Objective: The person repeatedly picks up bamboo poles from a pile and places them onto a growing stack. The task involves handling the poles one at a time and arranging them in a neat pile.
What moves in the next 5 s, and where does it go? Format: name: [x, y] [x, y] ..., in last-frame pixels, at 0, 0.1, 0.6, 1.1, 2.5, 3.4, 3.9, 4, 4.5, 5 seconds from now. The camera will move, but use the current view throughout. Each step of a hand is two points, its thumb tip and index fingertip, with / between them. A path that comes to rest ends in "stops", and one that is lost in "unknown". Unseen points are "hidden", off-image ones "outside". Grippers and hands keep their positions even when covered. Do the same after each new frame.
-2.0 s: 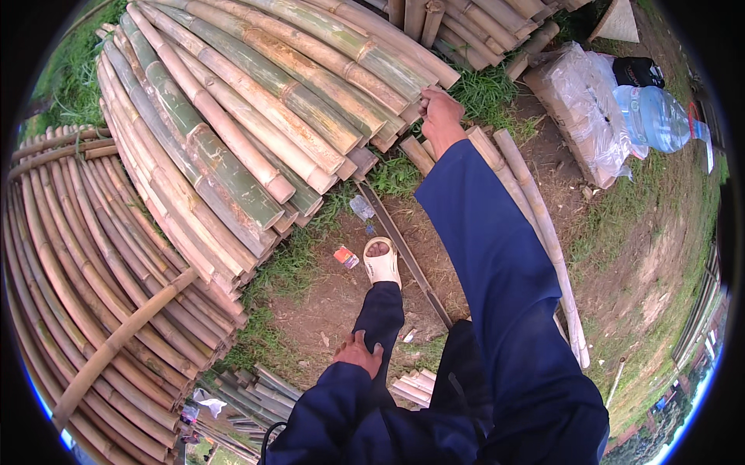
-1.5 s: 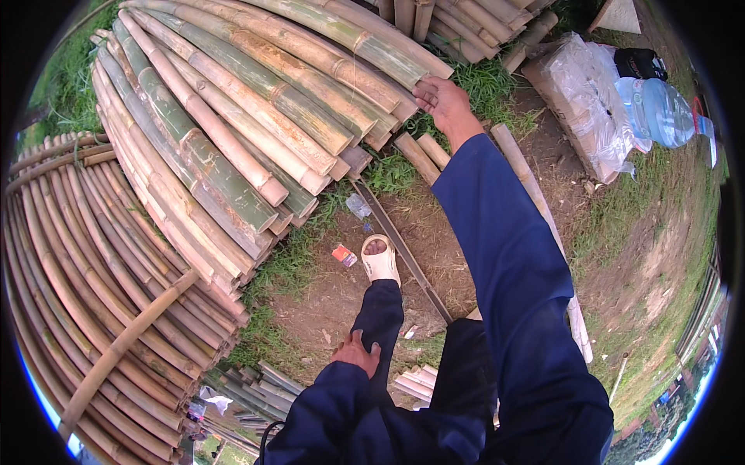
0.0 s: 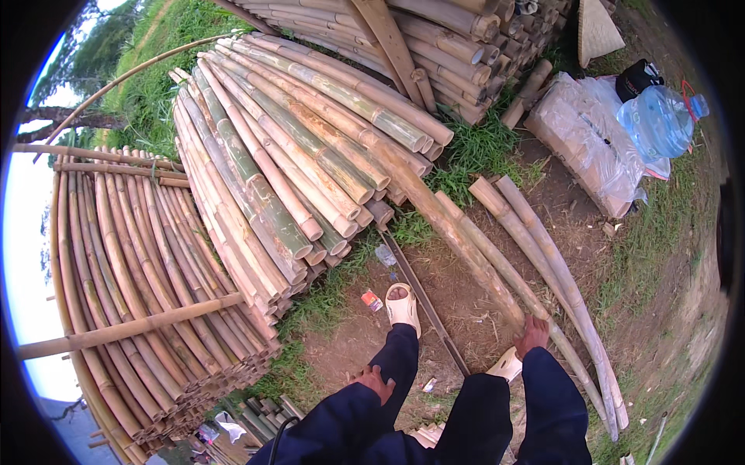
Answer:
mottled brown bamboo pole: [448, 230] [451, 219] [434, 196] [433, 215] [384, 149] [364, 128] [335, 116] stops
greenish-tan bamboo pole: [512, 277] [512, 277] [512, 277] [512, 277] [512, 277] [512, 277] [512, 277] [512, 277] [548, 285] [480, 256]
left hand: [393, 381]/[374, 369] [393, 381]/[374, 367] [381, 376]/[365, 361] [384, 386]/[369, 371] [383, 369]/[370, 356] [377, 368]/[366, 356] [376, 372]/[365, 357] [378, 375]/[366, 361] [389, 384]/[376, 370] [398, 379]/[379, 366]
right hand: [514, 344]/[527, 323] [511, 326]/[524, 304] [430, 234]/[446, 206] [523, 339]/[539, 319] [501, 218]/[509, 214] [413, 159]/[420, 164] [499, 300]/[509, 299] [520, 313]/[529, 311] [539, 323]/[547, 309] [548, 359]/[559, 338]

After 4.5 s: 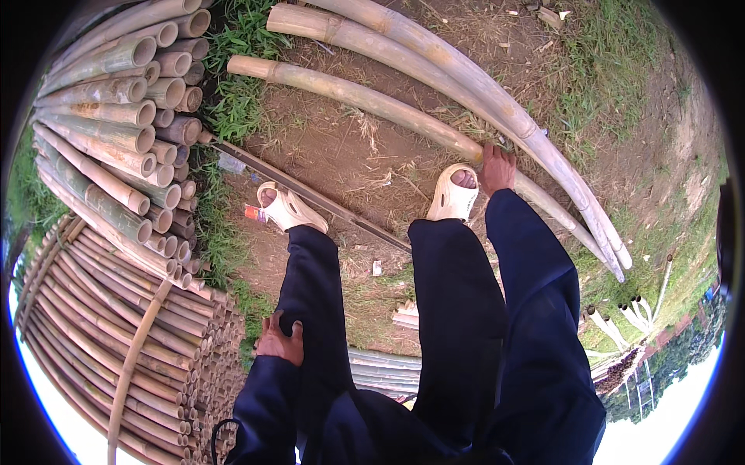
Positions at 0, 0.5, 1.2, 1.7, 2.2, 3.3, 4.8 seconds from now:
greenish-tan bamboo pole: [436, 133] [352, 122] [217, 149] [250, 152] [151, 146] [109, 156] [90, 152]
pale slender bamboo pole: [454, 88] [454, 88] [454, 88] [454, 88] [454, 88] [454, 88] [466, 152]
left hand: [297, 325]/[279, 312] [304, 315]/[284, 302] [277, 316]/[264, 300] [296, 326]/[277, 310] [299, 317]/[283, 304] [285, 317]/[274, 301] [301, 326]/[284, 314]
right hand: [482, 165]/[488, 142] [505, 225]/[515, 192] [238, 216]/[228, 171] [438, 228]/[442, 199] [355, 232]/[360, 200] [176, 166]/[191, 166] [496, 184]/[506, 164]

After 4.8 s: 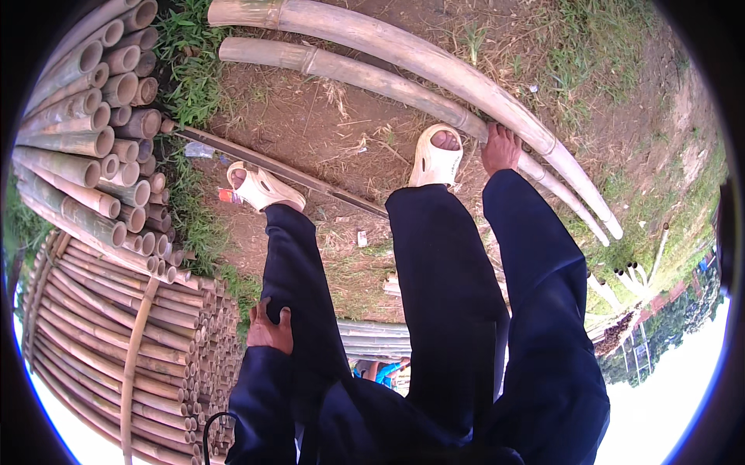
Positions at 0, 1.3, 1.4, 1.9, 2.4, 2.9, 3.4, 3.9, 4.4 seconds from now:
pale slender bamboo pole: [448, 112] [214, 111] [214, 111] [325, 118] [234, 109] [140, 106] [95, 122] [97, 124] [91, 111]
left hand: [285, 311]/[266, 299] [260, 305]/[245, 289] [261, 305]/[246, 290] [300, 311]/[280, 299] [303, 302]/[278, 294] [290, 297]/[274, 286] [273, 300]/[262, 284] [268, 303]/[259, 286] [261, 302]/[253, 286]
right hand: [483, 145]/[493, 123] [169, 228]/[160, 195] [271, 220]/[271, 192] [494, 181]/[509, 156] [525, 221]/[528, 201] [314, 182]/[324, 132] [136, 57]/[175, 2] [181, 84]/[199, 87] [106, 74]/[134, 78]

